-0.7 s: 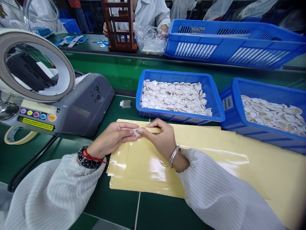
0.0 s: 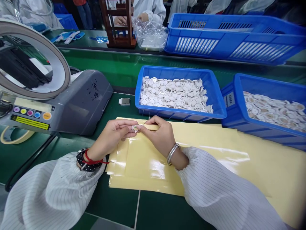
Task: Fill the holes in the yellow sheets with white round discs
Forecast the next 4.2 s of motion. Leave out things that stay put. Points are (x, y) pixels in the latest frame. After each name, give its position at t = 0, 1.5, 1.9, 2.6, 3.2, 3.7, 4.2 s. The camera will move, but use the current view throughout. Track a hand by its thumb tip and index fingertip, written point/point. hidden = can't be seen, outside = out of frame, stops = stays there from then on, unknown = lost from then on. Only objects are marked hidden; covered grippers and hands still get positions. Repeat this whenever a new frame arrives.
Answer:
wooden tweezers with dark tip: (149, 127) (149, 127) (157, 119) (264, 111) (298, 144) (240, 172) (245, 149)
single yellow backing sheet: (186, 154) (186, 154) (186, 154) (186, 154) (182, 154) (182, 154) (178, 135)
left hand: (137, 126)/(138, 124) (140, 131)/(139, 123) (140, 130)/(138, 121) (182, 147)/(182, 112) (162, 164)/(173, 143) (166, 150)/(171, 135) (204, 82)/(186, 99)
right hand: (138, 126)/(146, 127) (138, 126)/(146, 128) (146, 117)/(150, 120) (247, 104)/(243, 102) (275, 142)/(271, 133) (227, 187)/(223, 155) (234, 149)/(227, 152)

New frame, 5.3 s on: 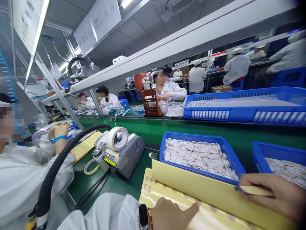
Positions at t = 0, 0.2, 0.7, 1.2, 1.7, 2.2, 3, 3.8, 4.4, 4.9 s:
wooden tweezers with dark tip: (258, 194) (256, 189) (246, 182) (248, 179) (251, 177) (250, 164) (297, 150) outside outside hidden
single yellow backing sheet: (209, 192) (211, 192) (207, 187) (203, 184) (204, 179) (209, 169) (218, 144) (255, 221) outside outside
left hand: outside/(196, 206) outside/(198, 205) outside/(197, 204) outside/(197, 208) (198, 220)/(191, 196) (196, 194)/(193, 184) (204, 207)/(200, 193) outside/(232, 186) outside/(251, 205) outside/(284, 229)

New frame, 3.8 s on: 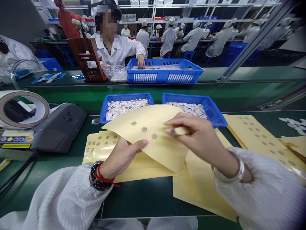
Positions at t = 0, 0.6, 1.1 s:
wooden tweezers with dark tip: (180, 131) (175, 150) (189, 154)
single yellow backing sheet: (151, 134) (149, 139) (161, 144)
left hand: (147, 139)/(144, 121) (157, 148)/(152, 127) (167, 153)/(161, 132)
right hand: (169, 129)/(166, 125) (161, 155)/(161, 149) (173, 155)/(171, 153)

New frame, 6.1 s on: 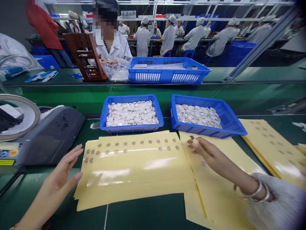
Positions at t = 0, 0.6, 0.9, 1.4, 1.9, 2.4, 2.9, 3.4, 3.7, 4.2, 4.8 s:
wooden tweezers with dark tip: (197, 142) (180, 143) (182, 141) (160, 142) (159, 143) (160, 142) (159, 142) (167, 137) (176, 140) (176, 139) (175, 137)
left hand: (79, 170)/(81, 153) (80, 154)/(83, 144) (80, 156)/(83, 144) (130, 179)/(132, 154) (127, 169)/(133, 154) (139, 119)/(138, 120) (145, 120)/(148, 112) (138, 105)/(137, 103) (141, 106)/(137, 110) (134, 99)/(133, 102) (134, 98)/(132, 102)
right hand: (193, 143)/(192, 147) (177, 145)/(181, 152) (180, 142)/(180, 146) (158, 139)/(160, 143) (152, 148)/(159, 145) (152, 147)/(159, 144) (152, 146)/(159, 144) (159, 138)/(164, 139) (173, 149)/(183, 146) (174, 147)/(184, 143) (169, 144)/(182, 146)

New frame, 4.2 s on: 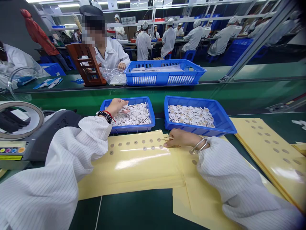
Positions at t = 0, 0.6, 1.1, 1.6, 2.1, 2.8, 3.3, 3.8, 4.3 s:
wooden tweezers with dark tip: (168, 139) (166, 136) (171, 134) (177, 138) (183, 142) (182, 145) (179, 148) (182, 146) (185, 144)
stack of yellow sheets with round dots: (133, 164) (133, 164) (133, 164) (133, 164) (134, 162) (133, 163) (124, 162) (126, 157) (134, 156)
left hand: (129, 102)/(128, 104) (128, 101)/(126, 105) (127, 109)/(126, 111) (134, 102)/(137, 99) (176, 160)/(179, 158) (174, 169)/(179, 162) (156, 181)/(165, 172) (152, 169)/(159, 166) (171, 163)/(174, 159)
right hand: (165, 146)/(175, 142) (160, 143)/(173, 144) (169, 136)/(178, 144) (174, 141)/(179, 145) (179, 145)/(185, 149) (179, 150)/(182, 155) (175, 153)/(177, 158) (180, 150)/(178, 154) (183, 148)/(181, 151)

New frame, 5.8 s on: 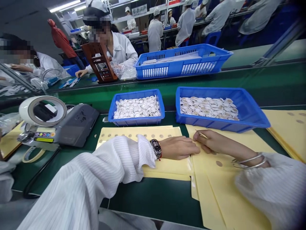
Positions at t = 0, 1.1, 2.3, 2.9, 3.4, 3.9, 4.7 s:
wooden tweezers with dark tip: (202, 135) (200, 137) (192, 139) (188, 137) (187, 135) (188, 133) (181, 137)
stack of yellow sheets with round dots: (146, 152) (145, 152) (142, 154) (142, 152) (142, 155) (144, 153) (137, 156)
left hand: (191, 151)/(193, 155) (183, 151)/(184, 157) (154, 133)/(152, 142) (195, 195)/(198, 182) unknown
right hand: (195, 137)/(197, 143) (197, 143)/(194, 144) (180, 138)/(180, 151) (174, 144)/(177, 142) (174, 143)/(169, 141) (170, 147)/(166, 136) (164, 151)/(160, 141)

